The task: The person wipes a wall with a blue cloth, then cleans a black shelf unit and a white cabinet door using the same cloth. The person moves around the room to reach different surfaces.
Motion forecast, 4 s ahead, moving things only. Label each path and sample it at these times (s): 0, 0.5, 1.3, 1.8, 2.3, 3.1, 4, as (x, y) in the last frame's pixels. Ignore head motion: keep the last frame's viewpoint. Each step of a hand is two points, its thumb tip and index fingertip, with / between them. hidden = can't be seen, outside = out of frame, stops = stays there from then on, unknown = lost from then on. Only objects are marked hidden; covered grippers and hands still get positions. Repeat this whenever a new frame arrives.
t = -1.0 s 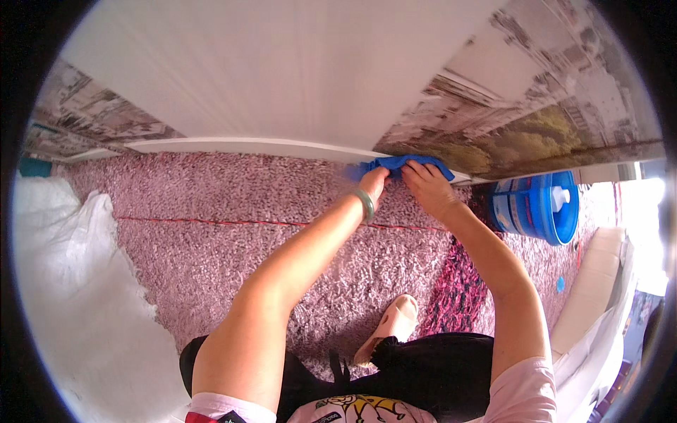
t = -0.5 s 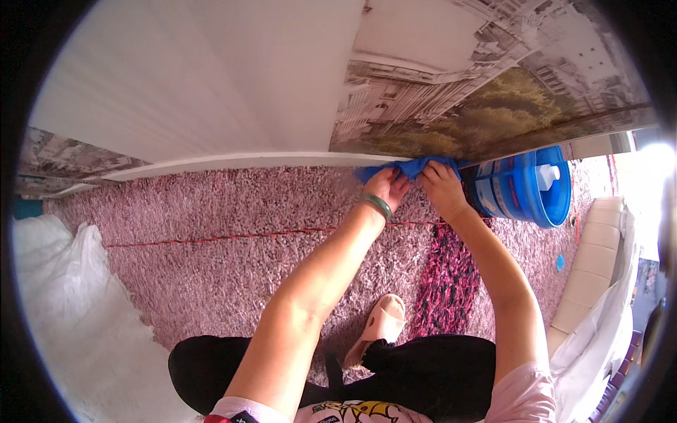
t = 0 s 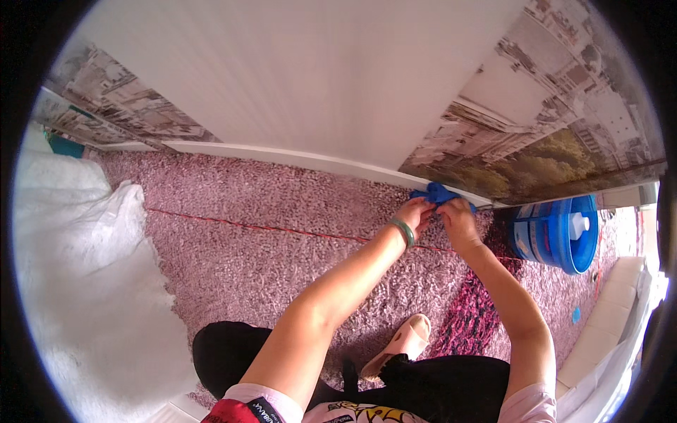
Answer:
blue cloth: (438, 195) (392, 203) (331, 158) (349, 113) hidden (384, 61) (348, 136)
left hand: (427, 200)/(427, 197) (381, 189)/(391, 189) (314, 153)/(330, 146) (276, 81)/(282, 53) unknown
right hand: (444, 213)/(440, 210) (391, 200)/(385, 192) (336, 198)/(346, 141) (411, 128)/(412, 108) unknown

